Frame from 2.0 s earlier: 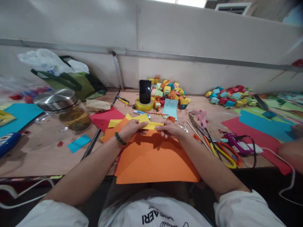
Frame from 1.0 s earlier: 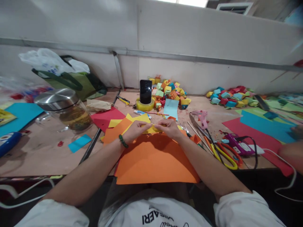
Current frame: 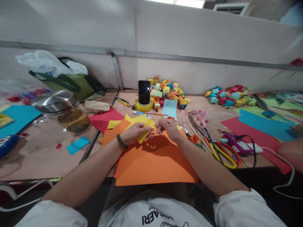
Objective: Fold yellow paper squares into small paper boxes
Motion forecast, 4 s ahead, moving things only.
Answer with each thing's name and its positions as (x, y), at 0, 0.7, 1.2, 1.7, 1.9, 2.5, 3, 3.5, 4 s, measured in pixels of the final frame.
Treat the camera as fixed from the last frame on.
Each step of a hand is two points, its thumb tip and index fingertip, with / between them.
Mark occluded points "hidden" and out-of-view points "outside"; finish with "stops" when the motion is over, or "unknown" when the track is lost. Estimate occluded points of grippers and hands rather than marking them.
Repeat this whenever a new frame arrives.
folded yellow paper: (146, 131) (148, 132) (153, 133) (153, 137) (153, 137) (154, 137) (153, 136) (150, 137) (152, 137)
left hand: (154, 128)/(153, 131) (154, 127)/(155, 133) (154, 135)/(150, 138) (144, 139)/(146, 141) (143, 140)/(146, 141) (144, 143)/(146, 143) (144, 146)/(146, 145) stops
right hand: (157, 120)/(156, 128) (154, 123)/(158, 128) (154, 126)/(160, 128) (153, 132)/(156, 130) (154, 133)/(156, 127) (153, 131)/(157, 126) (155, 131)/(156, 125) (152, 138)/(153, 121) (166, 134)/(162, 123)

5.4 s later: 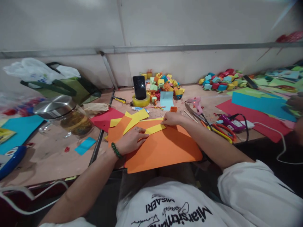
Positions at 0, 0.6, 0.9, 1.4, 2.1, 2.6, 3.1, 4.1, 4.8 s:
folded yellow paper: (154, 129) (154, 126) (154, 127) (152, 128) (155, 126) (155, 127) (153, 128) (152, 124) (154, 129)
left hand: (146, 139)/(149, 139) (152, 130)/(148, 129) (152, 131)/(152, 130) (146, 125)/(147, 128) (151, 138)/(154, 138) (148, 141)/(153, 140) (150, 127)/(151, 122) (149, 122)/(146, 116) (148, 129)/(146, 128)
right hand: (161, 124)/(167, 126) (157, 125)/(158, 123) (157, 125)/(159, 124) (157, 126)/(157, 117) (159, 128)/(157, 112) (163, 123)/(158, 115) (159, 123)/(153, 114) (159, 124)/(153, 117) (158, 120)/(157, 119)

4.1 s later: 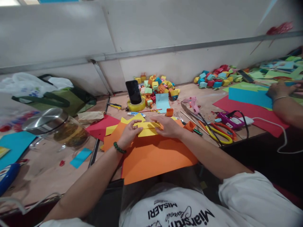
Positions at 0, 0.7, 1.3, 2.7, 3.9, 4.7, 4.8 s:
left hand: (144, 128)/(142, 121) (145, 134)/(143, 133) (139, 130)/(140, 128) (142, 145)/(143, 147) (146, 132)/(147, 130) (145, 125)/(147, 122) (142, 124)/(144, 122)
right hand: (156, 128)/(149, 122) (154, 124)/(154, 123) (155, 130)/(154, 129) (162, 130)/(160, 115) (147, 132)/(153, 126) (152, 124)/(149, 115) (155, 122)/(150, 111)

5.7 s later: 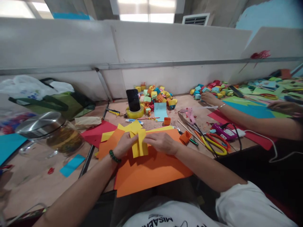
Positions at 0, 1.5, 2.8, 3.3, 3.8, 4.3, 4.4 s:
folded yellow paper: (139, 143) (143, 138) (146, 139) (144, 141) (144, 141) (148, 131) (148, 132)
left hand: (143, 135)/(142, 136) (142, 135)/(143, 130) (147, 137)/(147, 131) (144, 138)/(145, 134) (145, 139)/(147, 133) (143, 141)/(147, 133) (142, 138)/(145, 137)
right hand: (152, 140)/(143, 140) (154, 138)/(150, 139) (148, 138)/(147, 127) (156, 139)/(146, 141) (151, 143)/(148, 143) (153, 134)/(151, 133) (152, 137)/(151, 134)

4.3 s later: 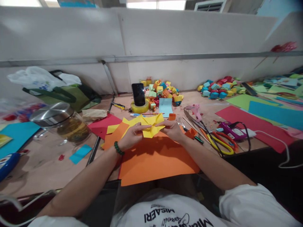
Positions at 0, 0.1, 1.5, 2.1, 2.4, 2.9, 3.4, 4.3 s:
left hand: (147, 135)/(151, 128) (147, 132)/(149, 131) (147, 126)/(143, 131) (149, 128)/(147, 125) (148, 128)/(147, 126) (149, 129)/(147, 129) (146, 130)/(147, 132) (148, 129)/(145, 131)
right hand: (158, 129)/(155, 127) (156, 132)/(155, 128) (153, 132)/(152, 132) (154, 127)/(157, 117) (154, 127)/(153, 125) (154, 129)/(153, 127) (156, 130)/(151, 127) (153, 132)/(151, 122)

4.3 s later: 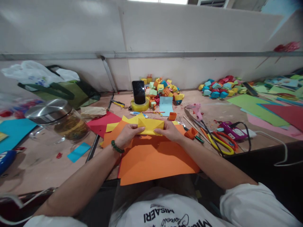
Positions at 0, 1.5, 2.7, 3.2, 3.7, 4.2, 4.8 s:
folded yellow paper: (151, 127) (148, 128) (150, 130) (149, 129) (150, 129) (149, 130) (148, 134)
left hand: (148, 128)/(145, 129) (141, 124)/(140, 126) (145, 129)/(145, 133) (147, 131)/(146, 132) (143, 133)/(144, 131) (147, 131)/(147, 131) (149, 138)/(149, 130)
right hand: (153, 131)/(151, 121) (154, 132)/(151, 130) (158, 133)/(152, 134) (156, 133)/(154, 133) (157, 133)/(154, 133) (158, 134)/(154, 134) (160, 138)/(153, 140)

